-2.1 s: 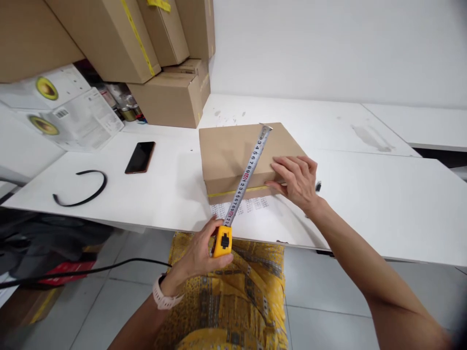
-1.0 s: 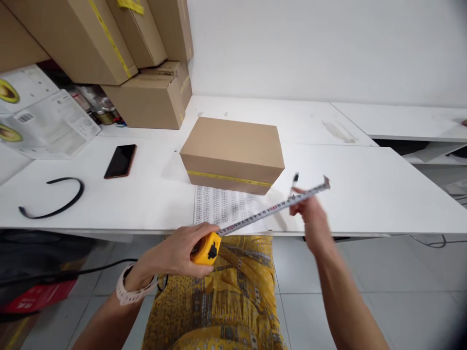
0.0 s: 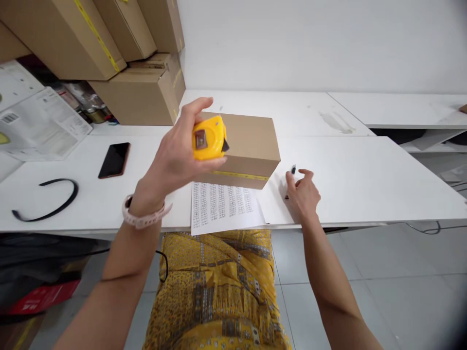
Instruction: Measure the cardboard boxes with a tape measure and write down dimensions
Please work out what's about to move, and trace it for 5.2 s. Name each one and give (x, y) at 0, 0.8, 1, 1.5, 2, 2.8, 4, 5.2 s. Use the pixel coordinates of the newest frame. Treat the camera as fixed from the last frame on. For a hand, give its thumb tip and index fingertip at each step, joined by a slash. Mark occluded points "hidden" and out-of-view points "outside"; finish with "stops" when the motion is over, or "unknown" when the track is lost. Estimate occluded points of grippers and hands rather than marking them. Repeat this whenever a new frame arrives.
brown cardboard box with yellow tape stripe: (239, 152) (227, 150) (226, 146) (216, 148) (233, 142) stops
black and clear pen: (290, 181) (274, 166) (268, 172) (269, 173) (270, 173) (307, 151) (242, 209) (247, 207)
left hand: (225, 166)/(212, 109) (166, 149)/(186, 152) (175, 156)/(191, 155) (203, 199)/(189, 176) (212, 185)/(192, 166) (209, 184)/(190, 165) (233, 239)/(235, 219) (232, 237)/(235, 219)
right hand: (287, 175)/(297, 173) (272, 172)/(272, 167) (271, 164)/(269, 163) (262, 160)/(259, 162) (277, 158)/(272, 166) (290, 164)/(287, 159) (227, 203)/(234, 205) (232, 206)/(242, 213)

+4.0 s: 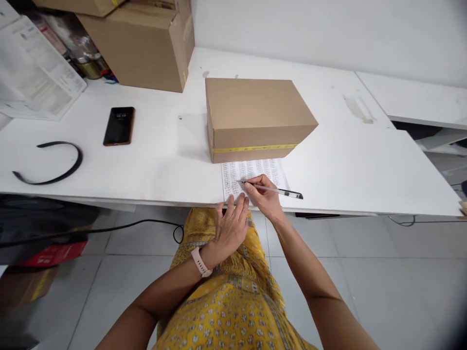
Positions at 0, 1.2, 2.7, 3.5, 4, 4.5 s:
black and clear pen: (273, 190) (277, 190) (281, 185) stops
right hand: (246, 183)/(250, 186) (249, 187)/(258, 194) stops

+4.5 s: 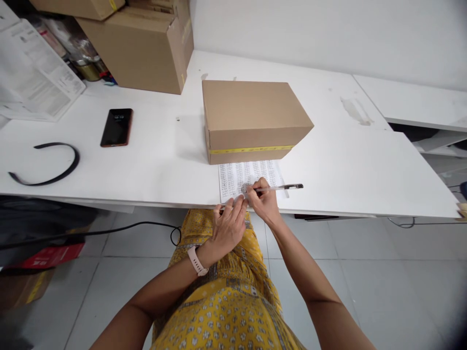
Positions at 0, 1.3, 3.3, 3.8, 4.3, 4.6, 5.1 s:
yellow tape measure: hidden hidden hidden hidden (244, 233) (262, 219) (273, 183)

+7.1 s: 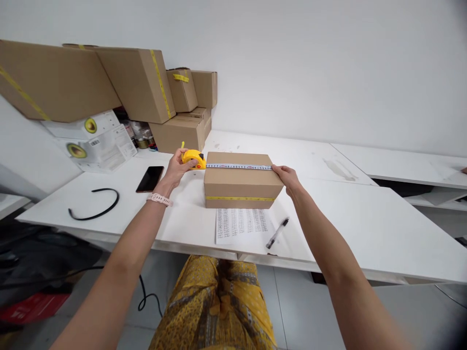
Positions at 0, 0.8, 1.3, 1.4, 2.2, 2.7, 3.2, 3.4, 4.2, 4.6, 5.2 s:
brown cardboard box with yellow tape stripe: (242, 181) (242, 181) (242, 181) (242, 181) (242, 181) (230, 172) (234, 171) (247, 166) stops
yellow tape measure: (193, 159) (229, 235) (254, 221) (255, 215) (212, 220) (213, 179) (194, 185) (196, 177) (258, 229) (262, 234) (261, 232)
left hand: (198, 162)/(190, 154) (227, 229)/(226, 224) (263, 210)/(265, 209) (265, 199)/(266, 206) (226, 219)/(219, 205) (219, 175)/(217, 172) (198, 182)/(197, 178) (201, 171)/(204, 167) (273, 227)/(260, 222) (276, 232)/(264, 227) (276, 232)/(264, 225)
right hand: (270, 165)/(275, 172) (244, 166)/(248, 169) (247, 147)/(253, 149) (243, 147)/(249, 148) (283, 137)/(273, 146) (255, 170)/(258, 170) (259, 180)/(266, 163) (274, 151)/(283, 149) (271, 151)/(266, 135) (268, 151)/(259, 141) (266, 151)/(259, 140)

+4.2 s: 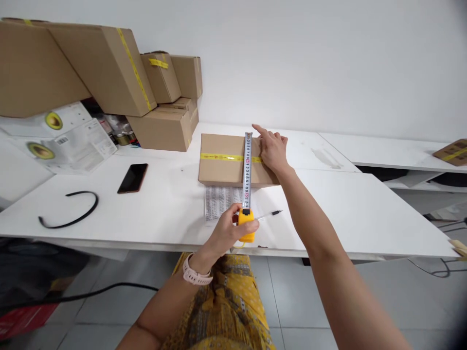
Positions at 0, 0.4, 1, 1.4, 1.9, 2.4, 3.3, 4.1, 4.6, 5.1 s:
brown cardboard box with yellow tape stripe: (237, 159) (237, 160) (236, 160) (236, 159) (238, 162) (243, 165) (231, 168) stops
yellow tape measure: (246, 226) (251, 230) (250, 228) (250, 229) (188, 212) (190, 191) (221, 279) (203, 182) (215, 158) (214, 157)
black and clear pen: (269, 215) (269, 215) (269, 215) (269, 215) (269, 215) (269, 215) (269, 215) (269, 215) (263, 216) (245, 209)
left hand: (261, 223)/(249, 218) (264, 227)/(253, 222) (264, 227)/(253, 221) (264, 228)/(253, 221) (200, 219)/(192, 197) (192, 190)/(189, 181) (224, 301)/(234, 261) (217, 201)/(204, 168) (223, 173)/(221, 160) (237, 248)/(235, 224)
right hand: (259, 143)/(252, 126) (255, 143)/(246, 133) (254, 144)/(246, 132) (254, 144)/(246, 132) (260, 142)/(255, 137) (268, 172)/(282, 155) (324, 214)/(319, 203) (274, 215)/(268, 208) (281, 213)/(276, 216) (235, 209)/(239, 210)

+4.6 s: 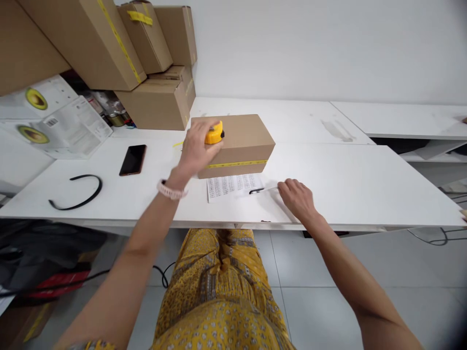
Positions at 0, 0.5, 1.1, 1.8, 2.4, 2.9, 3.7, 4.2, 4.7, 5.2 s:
black and clear pen: (266, 190) (249, 182) (242, 172) stops
left hand: (223, 149)/(220, 134) (240, 223)/(238, 202) (242, 221)/(240, 200) stops
right hand: (284, 189)/(280, 192) (237, 186)/(241, 187) (235, 187)/(240, 190) (234, 189)/(240, 192) (235, 189)/(241, 191) stops

